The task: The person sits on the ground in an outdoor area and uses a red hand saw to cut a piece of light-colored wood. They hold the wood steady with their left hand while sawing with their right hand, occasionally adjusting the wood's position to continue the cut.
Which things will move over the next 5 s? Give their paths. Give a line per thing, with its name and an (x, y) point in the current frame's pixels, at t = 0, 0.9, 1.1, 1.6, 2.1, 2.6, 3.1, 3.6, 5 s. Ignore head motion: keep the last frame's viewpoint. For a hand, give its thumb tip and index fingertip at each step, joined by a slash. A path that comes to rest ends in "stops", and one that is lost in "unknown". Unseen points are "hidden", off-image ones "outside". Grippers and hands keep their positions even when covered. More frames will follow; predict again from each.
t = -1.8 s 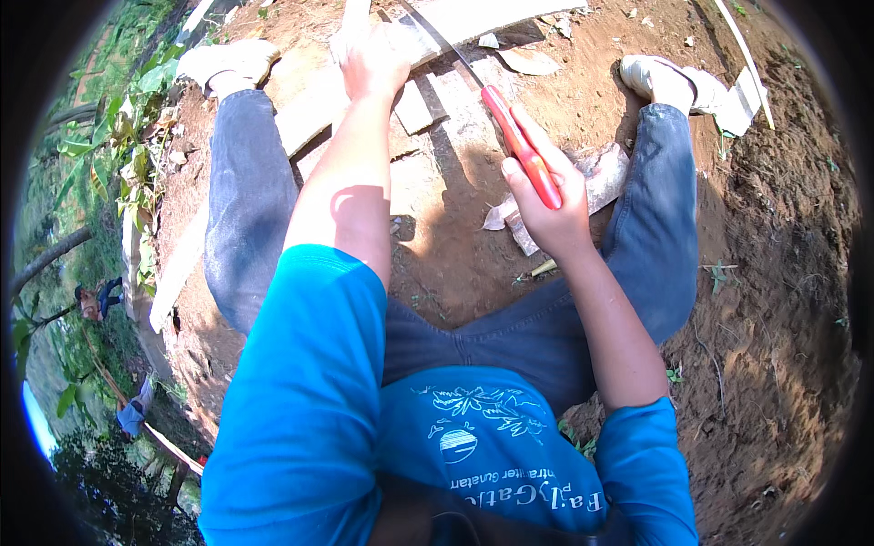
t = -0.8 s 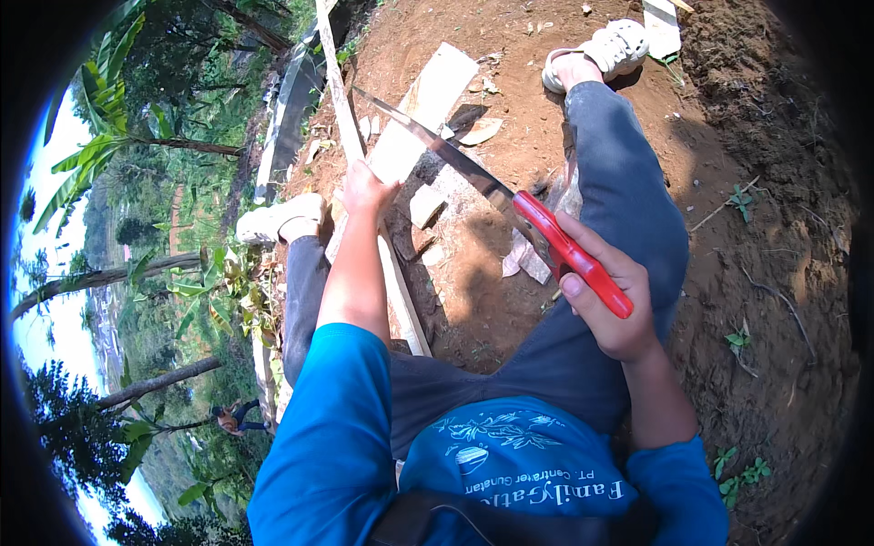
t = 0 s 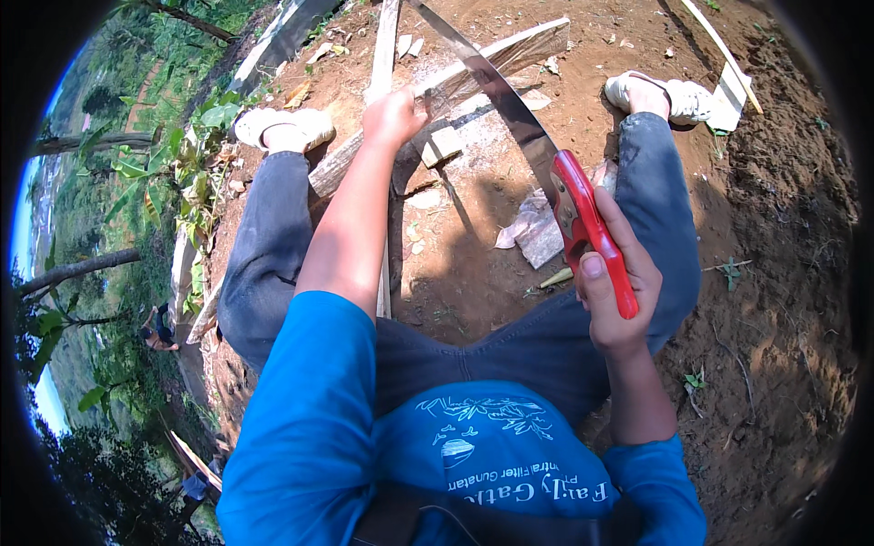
red-handled hand saw: (538, 147) (525, 167) (485, 166) (507, 202) (516, 201) (499, 191) (508, 189) (518, 187) (520, 193)
long wide light wooden plank: (348, 158) (354, 185) (345, 191) (356, 198) (322, 231) stops
brown cardboard box: hidden hidden (284, 434) (284, 434) (284, 434) (307, 433) (314, 421) (306, 398) (281, 415)
left hand: (433, 115)/(409, 107) (437, 143)/(435, 121) (429, 146)/(427, 132) (438, 150)/(426, 133) (192, 352)/(195, 345) (349, 404)/(312, 419) (317, 453)/(320, 475) (332, 430)/(328, 437) (306, 462)/(319, 449)
right hand: (584, 248)/(594, 187) (578, 261)/(586, 208) (544, 252)/(553, 196) (558, 267)/(566, 210) (574, 241)/(576, 191) (561, 219)/(555, 172) (555, 211)/(552, 162) (563, 212)/(563, 165) (567, 219)/(566, 170)

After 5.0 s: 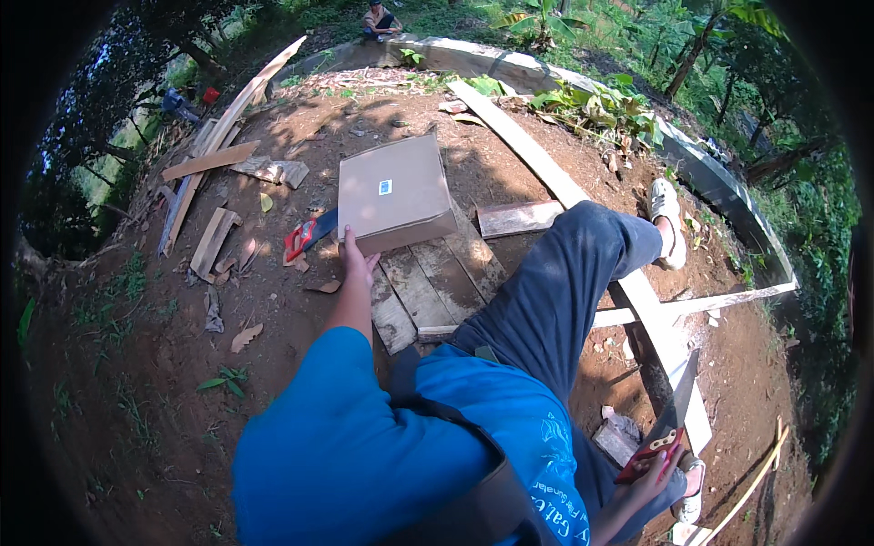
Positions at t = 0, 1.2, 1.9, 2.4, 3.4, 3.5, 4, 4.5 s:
red-handled hand saw: (668, 423) (694, 413) (792, 298) (819, 160) (665, 129) (665, 130) (638, 113) (612, 113)
brown cardboard box: (396, 194) (264, 203) stops
left hand: (346, 225)/(353, 236) (393, 342)/(397, 292) (374, 337)/(386, 286) (391, 353)/(399, 295) (385, 336)/(396, 315) (389, 338)/(400, 314) (386, 333)/(403, 312) (382, 331)/(398, 317)
right hand: (663, 453)/(680, 444) (711, 437)/(720, 430) (819, 305)/(821, 290) unknown

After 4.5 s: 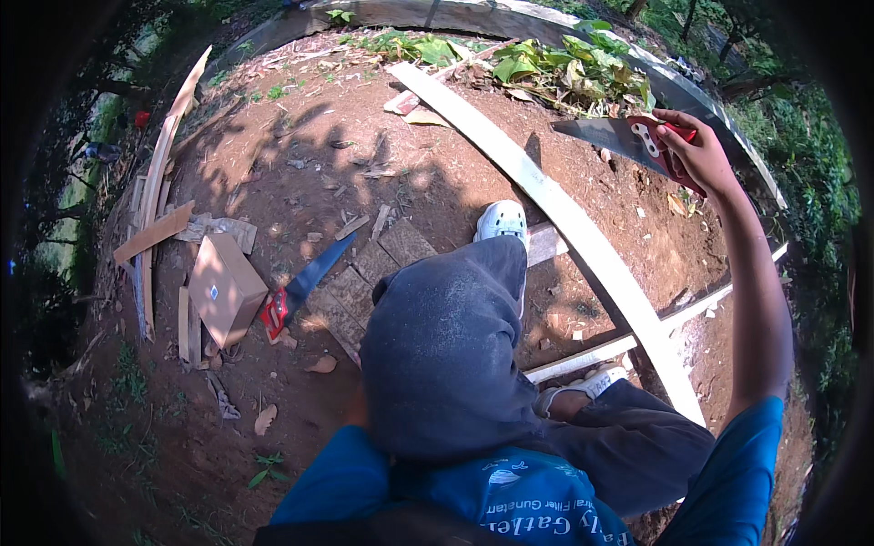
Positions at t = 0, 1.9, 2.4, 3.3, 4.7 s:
red-handled hand saw: (628, 139) hidden (716, 428) (676, 474) (692, 419)
long wide light wooden plank: (590, 246) (590, 246) (590, 246) (590, 246) (639, 274)
left hand: (387, 374)/(398, 354) (649, 250)/(651, 243) (657, 212)/(655, 199) (521, 244)/(536, 239) (662, 320)/(663, 307)

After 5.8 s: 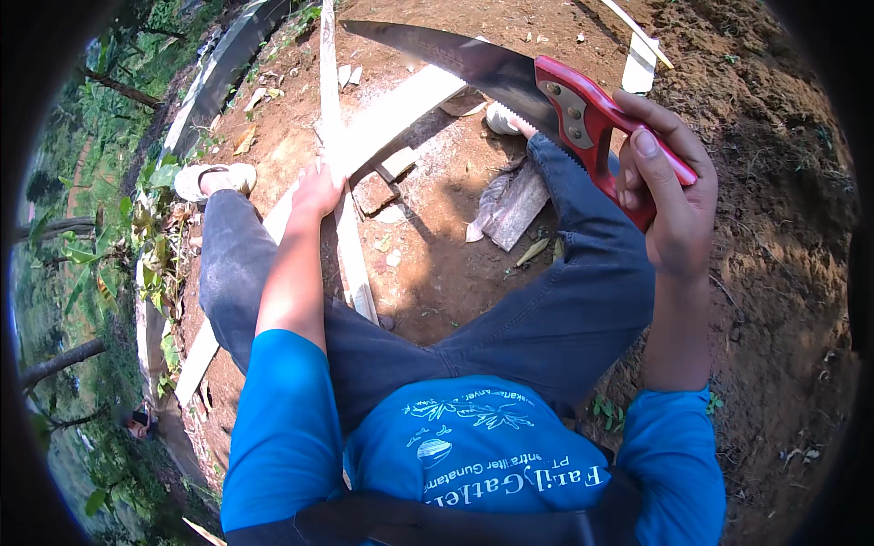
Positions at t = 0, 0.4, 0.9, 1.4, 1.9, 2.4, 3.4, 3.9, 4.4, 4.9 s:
red-handled hand saw: (519, 85) (403, 121) (445, 135) (441, 128) (444, 125) (435, 134) (410, 149) (401, 145) (391, 119) (369, 130)
long wide light wooden plank: (298, 202) (277, 226) (302, 203) (302, 203) (296, 200) (301, 201) (306, 195) (299, 190) (292, 192) (299, 193)
left hand: (345, 174)/(322, 153) (343, 175)/(332, 162) (404, 210)/(394, 208) (393, 209)/(393, 205) (373, 163)/(338, 135) (367, 167)/(339, 140) (381, 151)/(351, 127) (371, 146)/(348, 130) (352, 151)/(345, 138) (361, 151)/(343, 132)
right hand: (637, 130)/(611, 95) (492, 155)/(476, 133) (493, 136)/(479, 122) (492, 136)/(480, 121) (495, 159)/(487, 146) (471, 177)/(466, 162) (446, 199)/(438, 184) (427, 201)/(417, 184) (423, 175)/(409, 154) (401, 176)/(389, 149)

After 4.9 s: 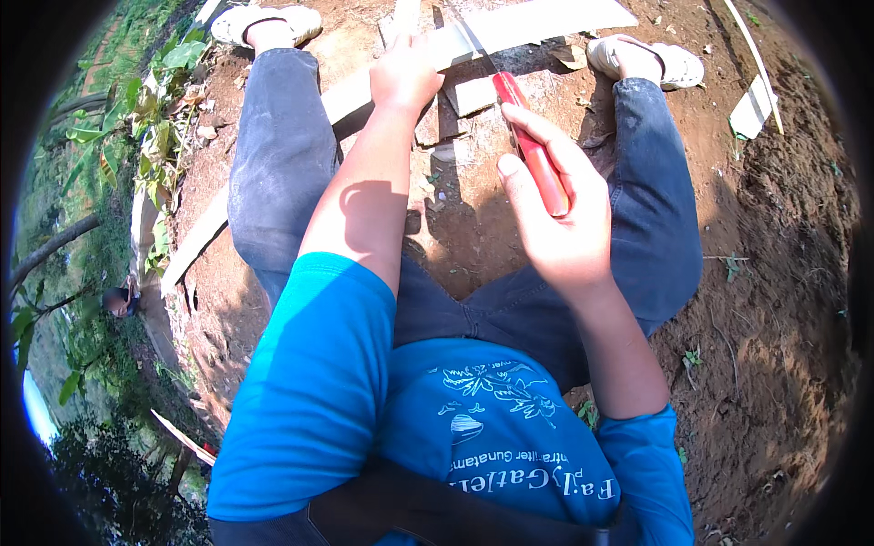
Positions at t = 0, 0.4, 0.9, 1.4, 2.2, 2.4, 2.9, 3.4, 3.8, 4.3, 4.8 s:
red-handled hand saw: (494, 74) (499, 93) (472, 44) (537, 151) (490, 57) (482, 44) (480, 46) (534, 144) (474, 46) (521, 118) (541, 153)
right hand: (519, 157)/(514, 112) (527, 192)/(523, 146) (495, 99)/(489, 71) (568, 255)/(564, 214) (520, 121)/(514, 88) (512, 114)/(502, 81) (498, 111)/(491, 77) (560, 236)/(557, 194) (504, 97)/(496, 62) (555, 196)/(548, 161) (565, 248)/(562, 212)

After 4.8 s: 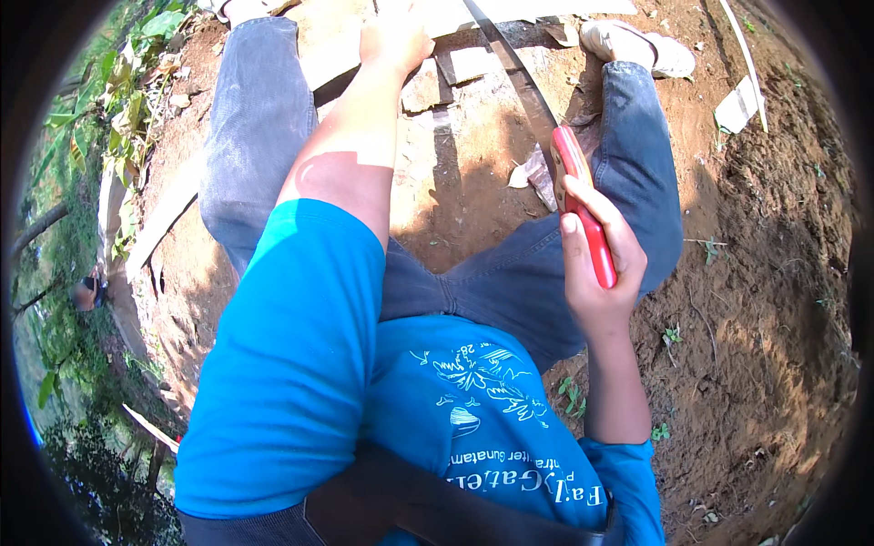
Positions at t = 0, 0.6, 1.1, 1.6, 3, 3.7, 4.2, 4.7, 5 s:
red-handled hand saw: (548, 119) (486, 24) (498, 26) (552, 137) (544, 36) (595, 101) (609, 120) (592, 110) (599, 92)
long wide light wooden plank: (328, 63) (328, 61) (330, 63) (328, 67) (337, 31) (298, 86) (324, 102) (332, 84) (335, 74)
left hand: (433, 29)/(420, 3) (435, 30)/(422, 3) (442, 31)/(428, 3) (436, 30)/(419, 2) (367, 49)/(323, 16) (370, 58)/(361, 30) (390, 88)/(399, 46) (377, 73)/(392, 45) (379, 70)/(391, 47)
right hand: (568, 214)/(566, 179) (508, 92)/(503, 63) (515, 78)/(510, 49) (573, 230)/(572, 198) (538, 106)/(531, 66) (621, 210)/(619, 169) (655, 223)/(647, 185) (596, 218)/(616, 146) (609, 202)/(622, 138)

